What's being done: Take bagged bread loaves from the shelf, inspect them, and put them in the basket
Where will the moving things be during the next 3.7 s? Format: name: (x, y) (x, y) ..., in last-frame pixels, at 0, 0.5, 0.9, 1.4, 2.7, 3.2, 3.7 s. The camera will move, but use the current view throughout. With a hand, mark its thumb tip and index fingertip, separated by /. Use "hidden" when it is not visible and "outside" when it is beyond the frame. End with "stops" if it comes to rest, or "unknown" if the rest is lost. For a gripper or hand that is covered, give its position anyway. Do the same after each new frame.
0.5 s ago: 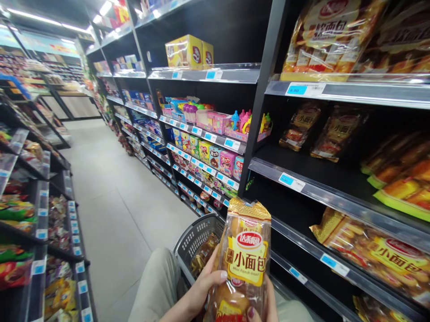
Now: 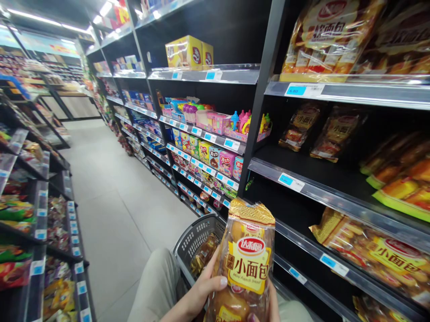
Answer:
gold bag of mini bread: (244, 268) (245, 270) (240, 270) (240, 269) (232, 272) stops
left hand: (224, 281)/(230, 239) (229, 321)/(241, 251) (228, 306)/(236, 253) (228, 306)/(237, 254) (213, 250)/(230, 250) (220, 254)/(230, 252) (212, 254)/(218, 242)

